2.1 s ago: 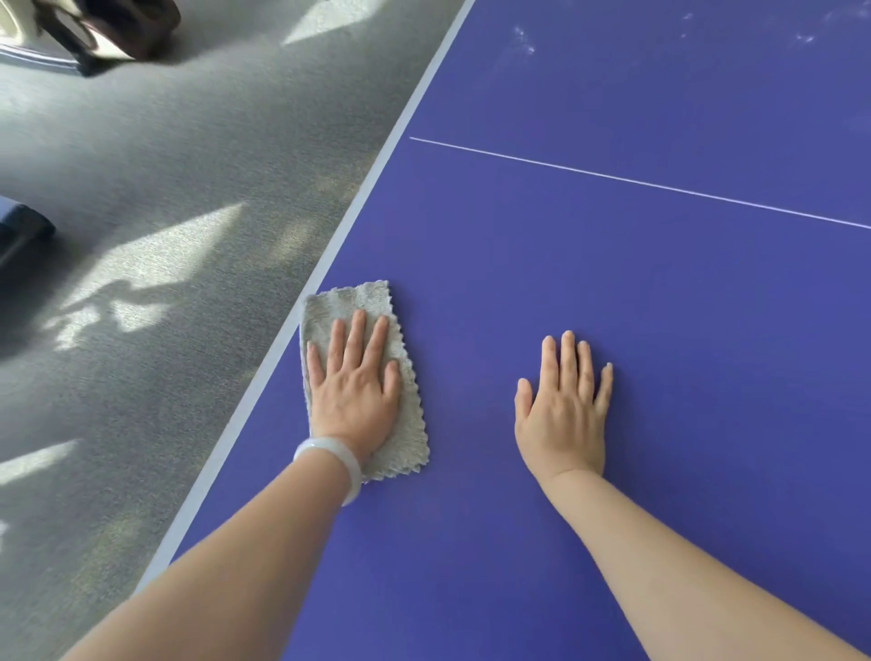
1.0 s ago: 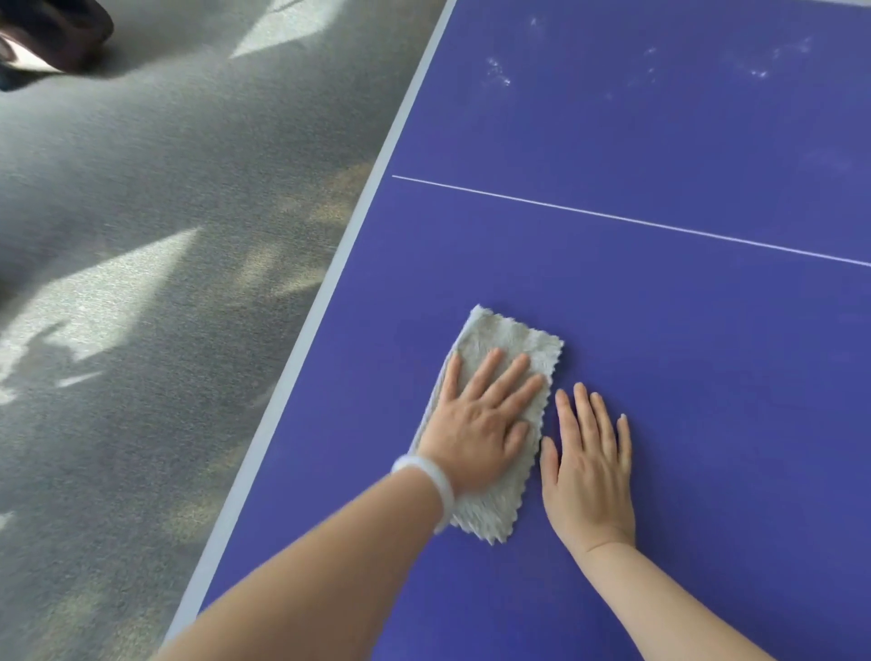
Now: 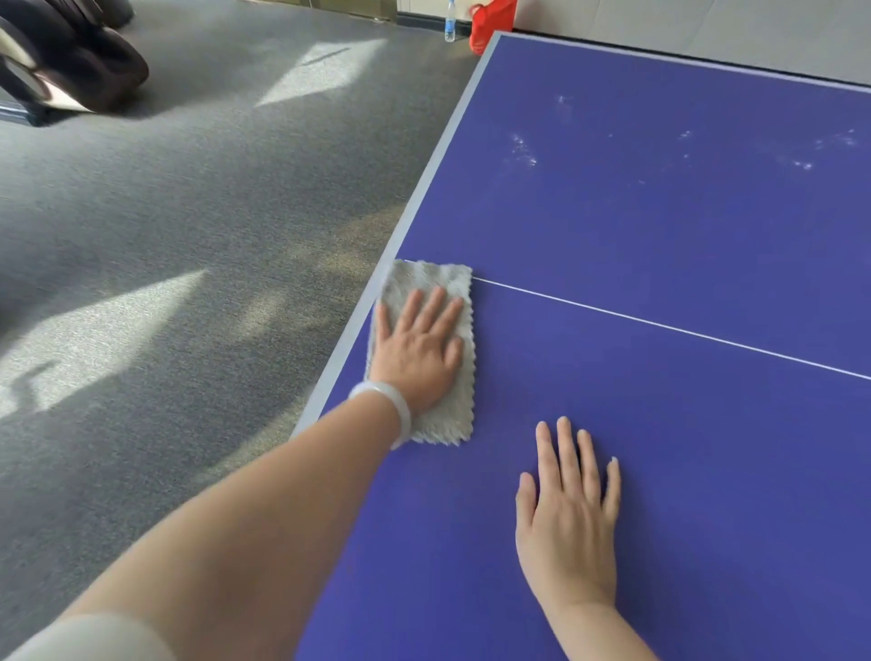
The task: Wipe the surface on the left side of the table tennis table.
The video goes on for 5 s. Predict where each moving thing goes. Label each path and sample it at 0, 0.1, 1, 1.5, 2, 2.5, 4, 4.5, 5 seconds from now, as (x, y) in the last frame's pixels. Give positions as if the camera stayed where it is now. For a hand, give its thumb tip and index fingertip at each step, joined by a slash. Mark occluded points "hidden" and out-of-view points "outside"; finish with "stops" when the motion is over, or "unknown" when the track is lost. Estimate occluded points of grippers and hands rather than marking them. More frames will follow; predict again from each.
gray cleaning cloth with scalloped edges: (423, 352) (405, 338) outside outside outside outside outside outside outside
left hand: (455, 337)/(453, 297) (436, 319)/(430, 282) outside/(251, 593) outside outside outside outside outside outside/(317, 610)
right hand: (532, 478)/(550, 435) (533, 479)/(551, 436) outside/(318, 567) outside outside outside outside outside outside

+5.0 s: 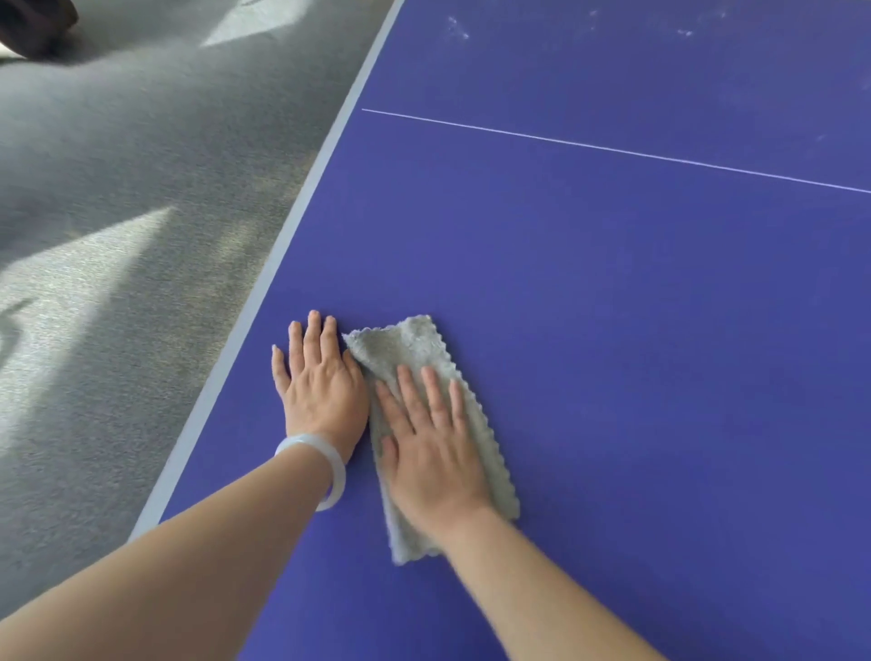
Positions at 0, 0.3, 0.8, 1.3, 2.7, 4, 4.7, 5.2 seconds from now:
gray cleaning cloth with scalloped edges: (429, 436) (640, 348) (469, 257) (429, 347) (692, 239) (771, 374) (762, 334) (758, 286)
left hand: (340, 353)/(322, 320) (342, 356)/(320, 323) (343, 352)/(324, 321) (347, 351)/(324, 325) (472, 264)/(458, 237) (544, 282)/(535, 257) (686, 303)/(672, 267) (690, 303)/(667, 271)
right hand: (390, 434)/(389, 383) (611, 342)/(633, 317) (441, 259)/(440, 228) (405, 352)/(383, 318) (668, 224)/(694, 212) (752, 353)/(755, 321) (730, 321)/(735, 286) (736, 273)/(730, 244)

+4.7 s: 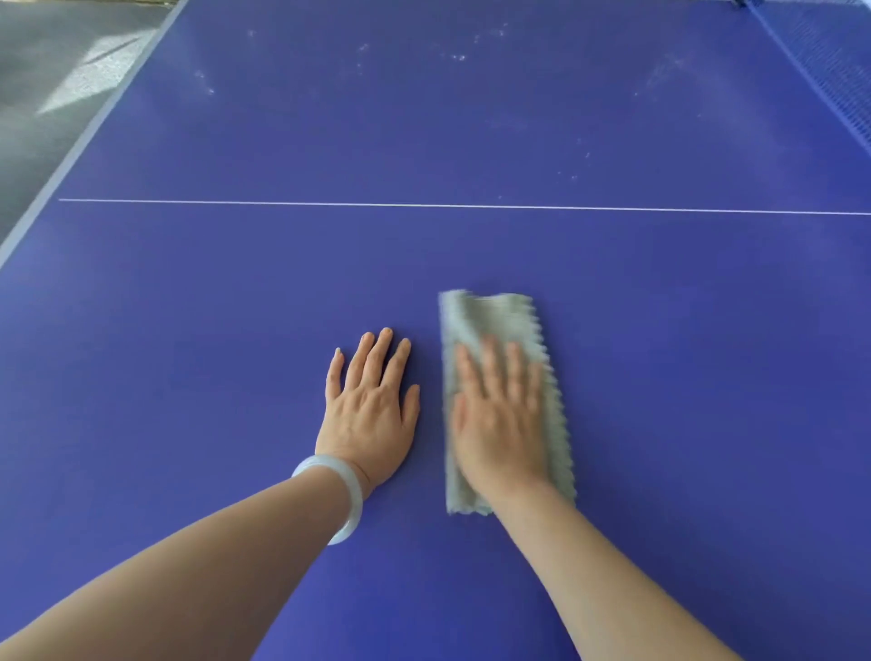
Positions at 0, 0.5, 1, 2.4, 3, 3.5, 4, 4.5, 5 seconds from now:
gray cleaning cloth with scalloped edges: (501, 402) (502, 341) (526, 282) (480, 481) (517, 542) (520, 557) (566, 496) (646, 554) (639, 542)
left hand: (408, 384)/(399, 338) (409, 384)/(398, 342) (410, 383)/(398, 341) (408, 384)/(400, 341) (405, 383)/(400, 340) (406, 384)/(399, 341) (408, 384)/(401, 341) (406, 387)/(400, 346) (416, 599)/(416, 525)
right hand: (465, 393)/(473, 347) (470, 332)/(473, 294) (494, 255)/(510, 222) (424, 463)/(436, 400) (463, 514)/(463, 449) (466, 550)/(479, 475) (530, 444)/(561, 393) (616, 489)/(634, 435) (609, 488)/(635, 435)

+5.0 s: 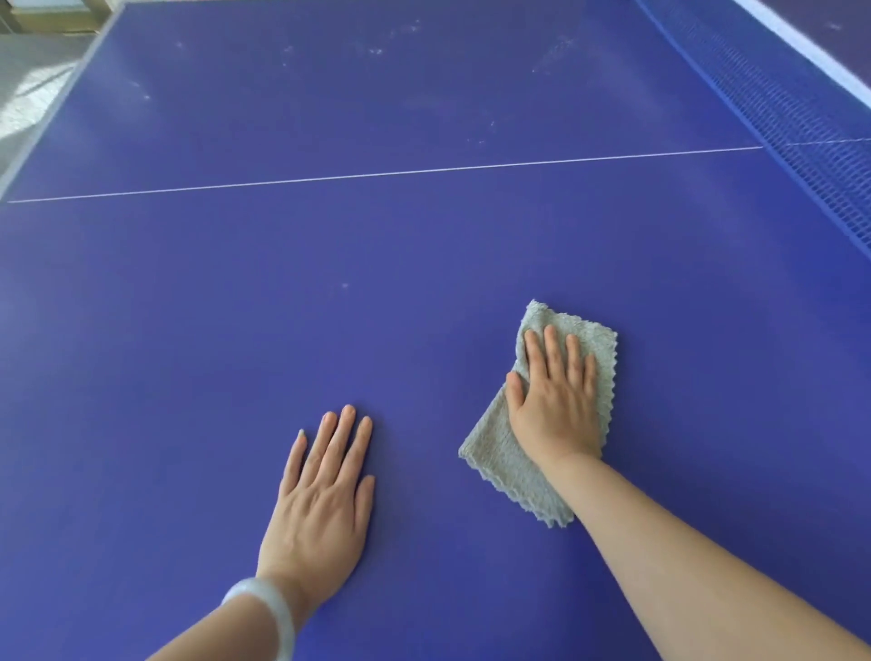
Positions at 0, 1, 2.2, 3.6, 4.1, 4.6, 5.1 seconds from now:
gray cleaning cloth with scalloped edges: (546, 414) (564, 541) (355, 333) (492, 548) outside outside outside
left hand: (360, 474)/(358, 422) (343, 466)/(355, 413) (221, 398)/(210, 355) (396, 496)/(387, 437) (372, 512)/(384, 456) (369, 517)/(383, 461) (519, 537)/(528, 485)
right hand: (517, 374)/(537, 333) (520, 498)/(532, 443) (316, 308)/(303, 282) (444, 524)/(441, 460) outside/(408, 582) (514, 658)/(528, 582) (708, 618)/(701, 548)

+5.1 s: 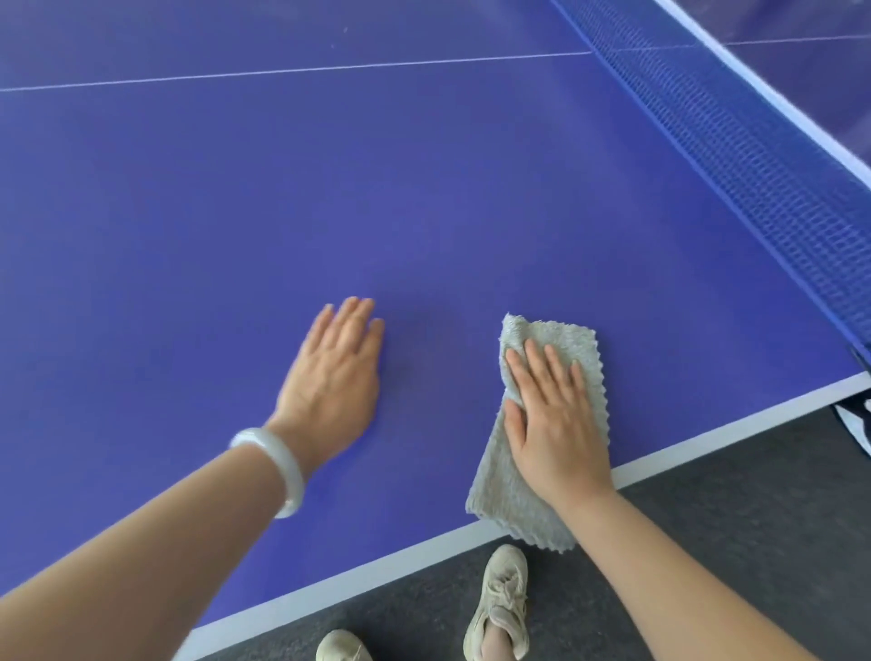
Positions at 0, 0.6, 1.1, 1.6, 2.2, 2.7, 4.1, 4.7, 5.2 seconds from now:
gray cleaning cloth with scalloped edges: (543, 431) (582, 381) (591, 316) (565, 265) (519, 245) (516, 250) (396, 124) (438, 122) (493, 171)
left hand: (356, 364)/(364, 324) (428, 302)/(416, 266) (424, 305)/(412, 270) (424, 301)/(413, 272) (420, 309)/(406, 285) (400, 176)/(376, 154) (392, 175)/(375, 161) (392, 180)/(375, 168) (398, 173)/(377, 164)
right hand: (511, 398)/(513, 355) (554, 341)/(576, 303) (565, 280)/(578, 246) (541, 237)/(544, 203) (489, 223)/(485, 191) (480, 250)/(461, 216) (362, 105)/(356, 82) (412, 102)/(405, 80) (462, 158)/(444, 139)

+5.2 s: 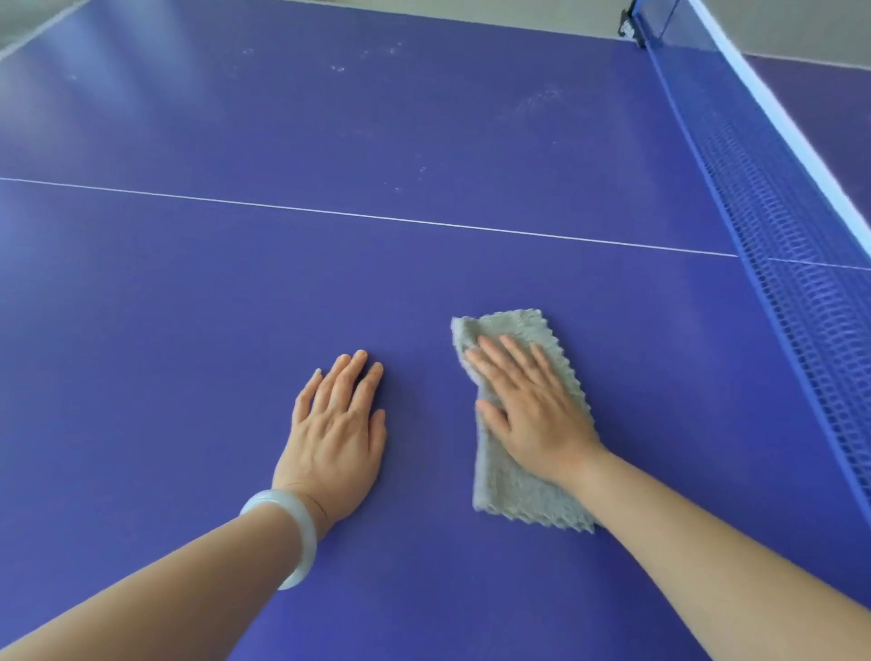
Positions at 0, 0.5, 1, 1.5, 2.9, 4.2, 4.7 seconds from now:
gray cleaning cloth with scalloped edges: (524, 421) (662, 432) (654, 383) (669, 317) (829, 589) outside outside
left hand: (376, 409)/(372, 367) (427, 402)/(436, 373) (548, 393)/(541, 350) (548, 395)/(538, 354) (543, 395)/(541, 353) (551, 632)/(550, 554) (556, 644)/(555, 557)
right hand: (484, 394)/(476, 349) (638, 388)/(664, 350) (619, 350)/(615, 307) (635, 290)/(636, 259) (796, 526)/(817, 487) outside outside

